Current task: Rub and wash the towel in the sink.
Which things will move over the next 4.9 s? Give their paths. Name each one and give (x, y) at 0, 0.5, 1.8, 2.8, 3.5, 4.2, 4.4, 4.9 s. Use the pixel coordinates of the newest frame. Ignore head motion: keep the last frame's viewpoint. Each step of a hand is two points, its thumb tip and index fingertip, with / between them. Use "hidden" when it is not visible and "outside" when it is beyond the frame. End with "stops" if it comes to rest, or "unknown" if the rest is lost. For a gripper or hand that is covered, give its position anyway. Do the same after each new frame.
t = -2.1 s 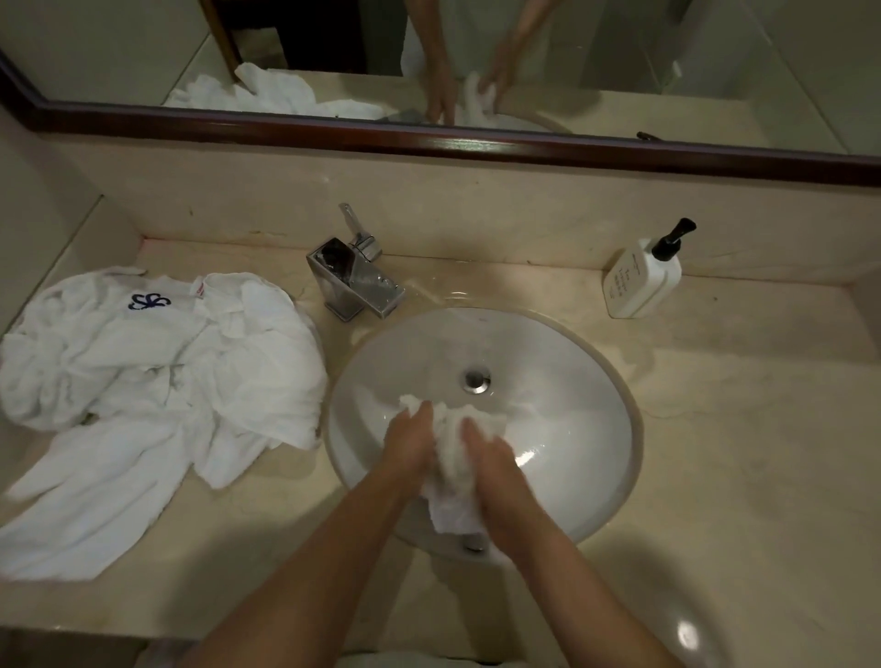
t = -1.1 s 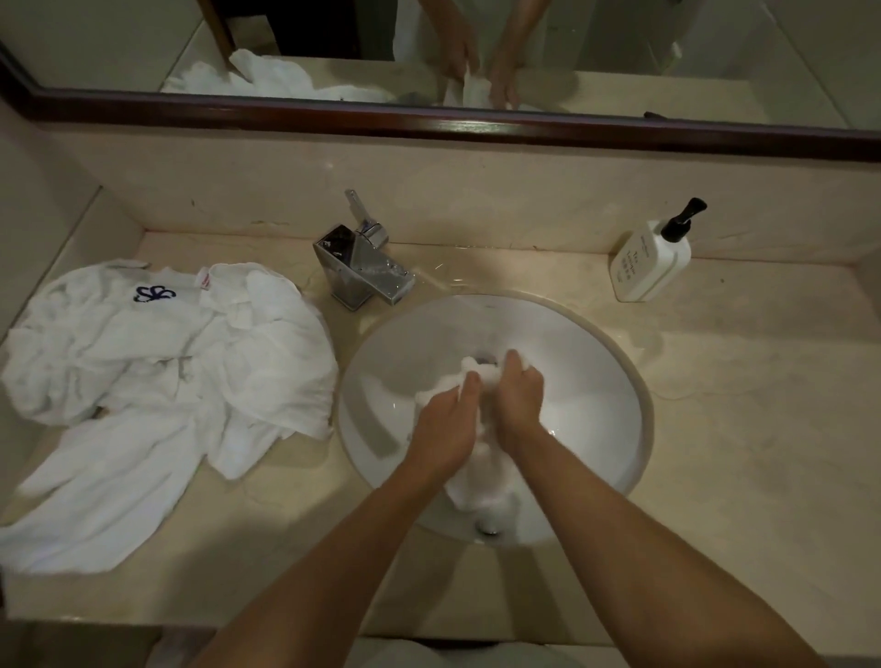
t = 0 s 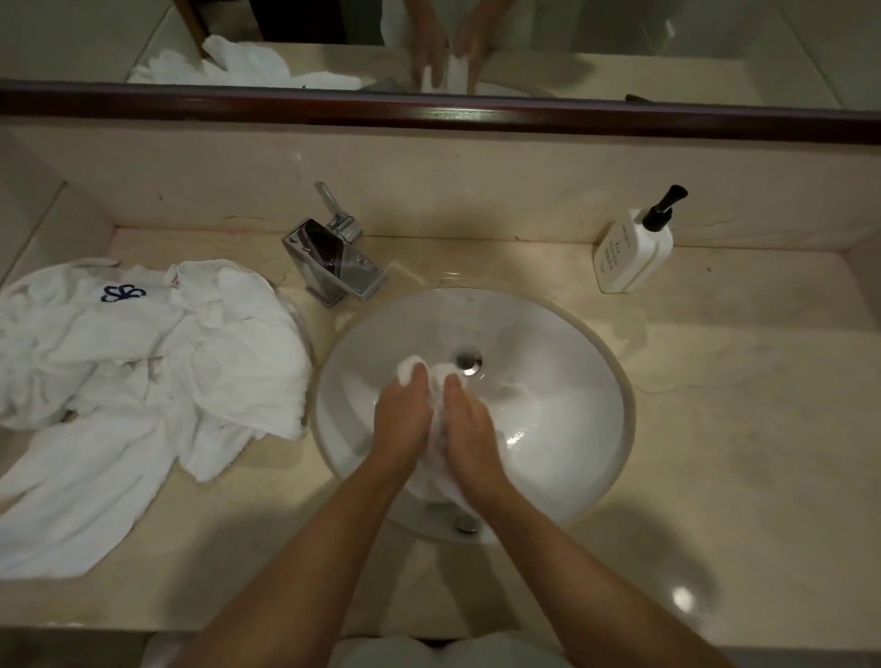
small white towel with red logo: (435, 430) (469, 414) (469, 427) (469, 443) (467, 423) (475, 419) (474, 421) (453, 393)
left hand: (422, 362)/(440, 389) (466, 399)/(477, 424) (469, 382)/(485, 403) (433, 412)/(449, 427) (457, 359)/(481, 381) (400, 406)/(421, 398) (411, 395)/(447, 401) (436, 350)/(459, 374)
right hand: (445, 373)/(418, 392) (511, 351)/(472, 365) (498, 368)/(482, 377) (517, 410)/(503, 413) (489, 337)/(472, 350) (560, 366)/(535, 361) (537, 384)/(514, 377) (476, 372)/(457, 377)

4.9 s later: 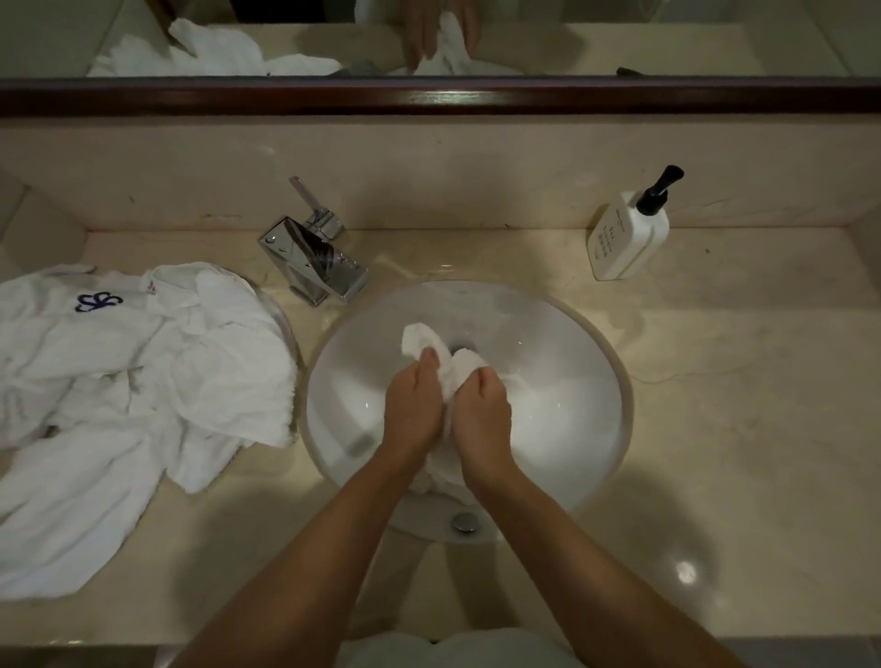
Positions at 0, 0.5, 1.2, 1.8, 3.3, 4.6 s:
small white towel with red logo: (443, 393) (467, 408) (465, 412) (416, 402) (478, 427) (448, 420)
left hand: (424, 349)/(449, 373) (445, 352)/(475, 377) (394, 398)/(424, 383) (401, 321)/(435, 342) (380, 401)/(384, 398) (429, 356)/(458, 370)
right hand: (467, 370)/(447, 375) (490, 332)/(478, 349) (551, 355)/(503, 362) (436, 343)/(432, 360) (581, 370)/(560, 373) (483, 303)/(469, 319)

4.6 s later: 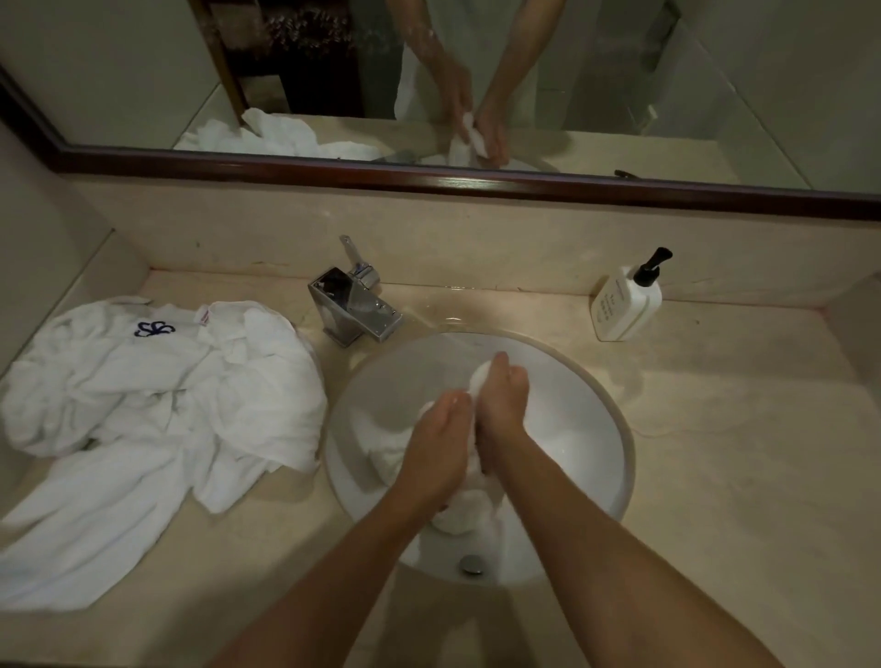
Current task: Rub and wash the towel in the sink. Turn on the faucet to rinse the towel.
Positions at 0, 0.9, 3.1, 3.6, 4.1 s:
small white towel with red logo: (465, 455) (452, 486) (429, 445) (428, 452) (427, 459)
left hand: (453, 392)/(478, 406) (387, 452)/(402, 451) unknown
right hand: (500, 351)/(486, 365) (507, 454)/(492, 480) (401, 341)/(401, 346) unknown

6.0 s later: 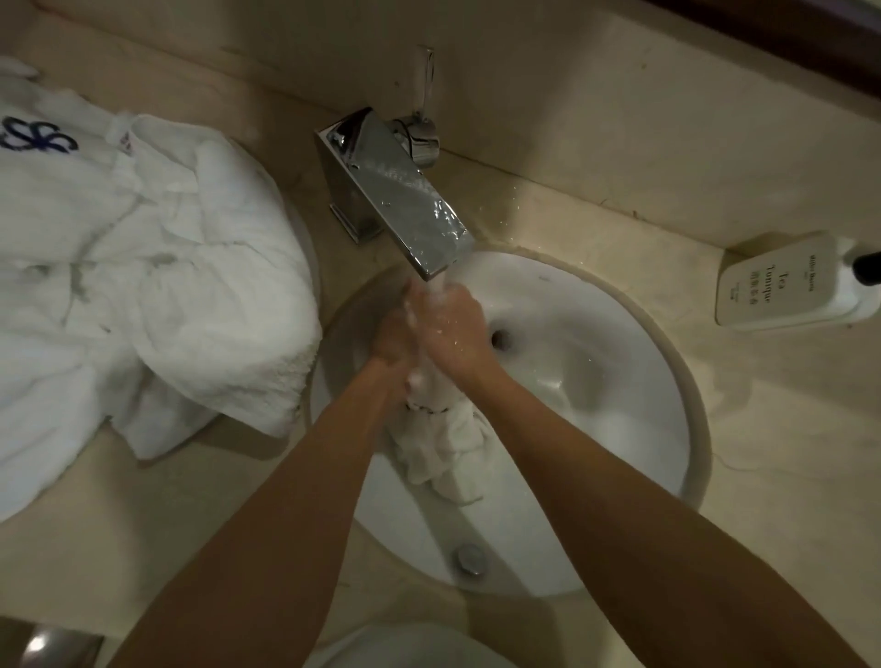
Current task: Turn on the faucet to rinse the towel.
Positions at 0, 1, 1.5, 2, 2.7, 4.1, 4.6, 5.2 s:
small white towel with red logo: (440, 427) (436, 421) (458, 362) (441, 375) (446, 386) (441, 356) (428, 373) (454, 352)
right hand: (410, 284)/(418, 318) (456, 364)/(435, 380) (464, 270)/(445, 297) (407, 296)/(418, 329) (462, 275)/(446, 295) (488, 329)/(450, 313) (406, 285)/(407, 315) (456, 264)/(451, 279)

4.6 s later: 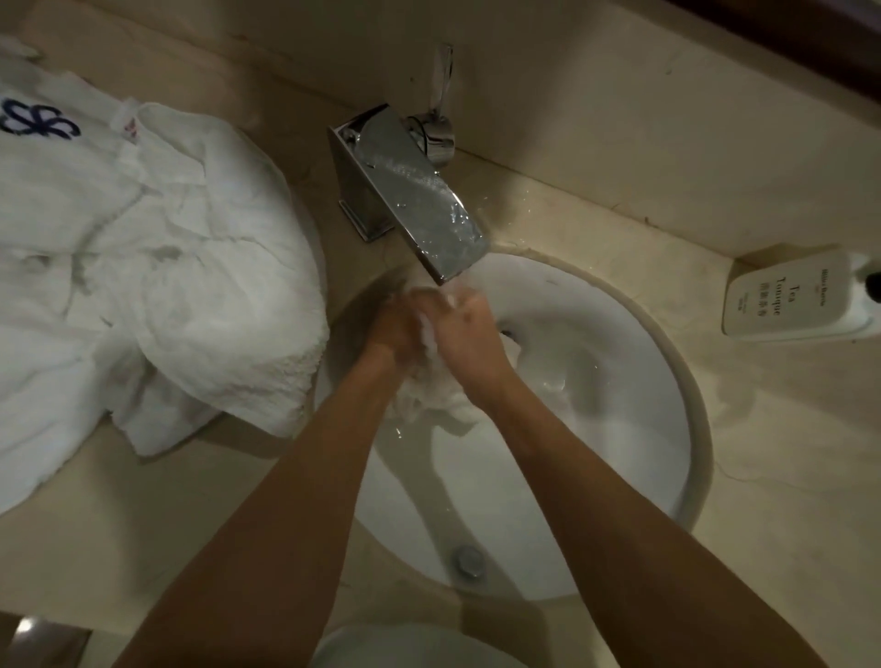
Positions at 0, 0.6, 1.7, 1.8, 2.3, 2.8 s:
small white towel with red logo: (434, 375) (461, 354) (434, 366) (437, 365) (452, 375) (447, 375)
left hand: (426, 304)/(446, 315) (444, 299)/(455, 321) (411, 326)/(440, 332) (417, 308)/(435, 319) (436, 300)/(448, 315) (447, 294)/(456, 305)
right hand: (415, 285)/(415, 316) (466, 266)/(460, 280) (446, 340)/(421, 337) (429, 313)/(423, 331) (459, 261)/(457, 288) (460, 290)/(450, 319)

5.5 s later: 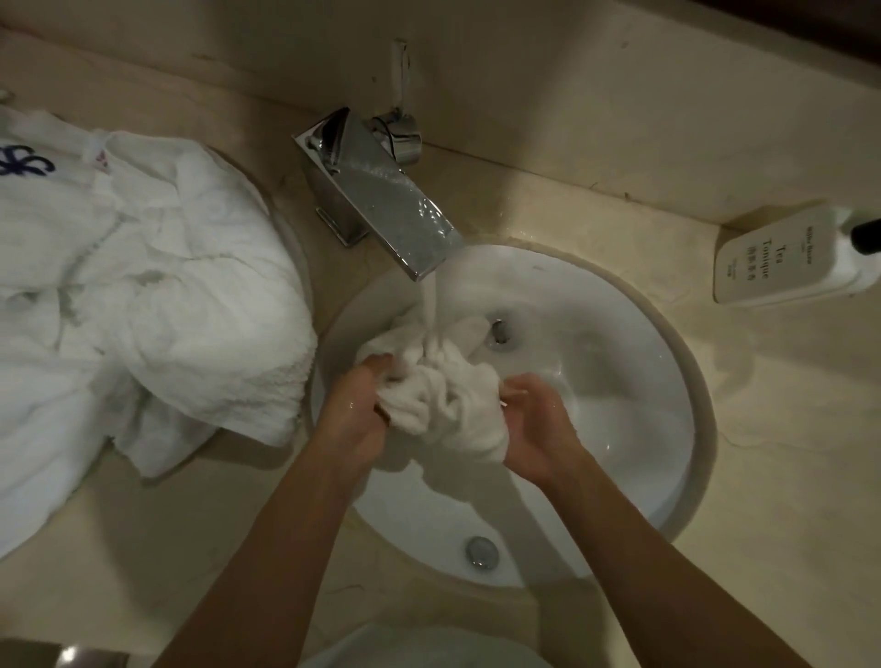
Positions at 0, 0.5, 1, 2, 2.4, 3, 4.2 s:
small white towel with red logo: (438, 390) (441, 382) (445, 375) (437, 383) (431, 384) (435, 364) (523, 448)

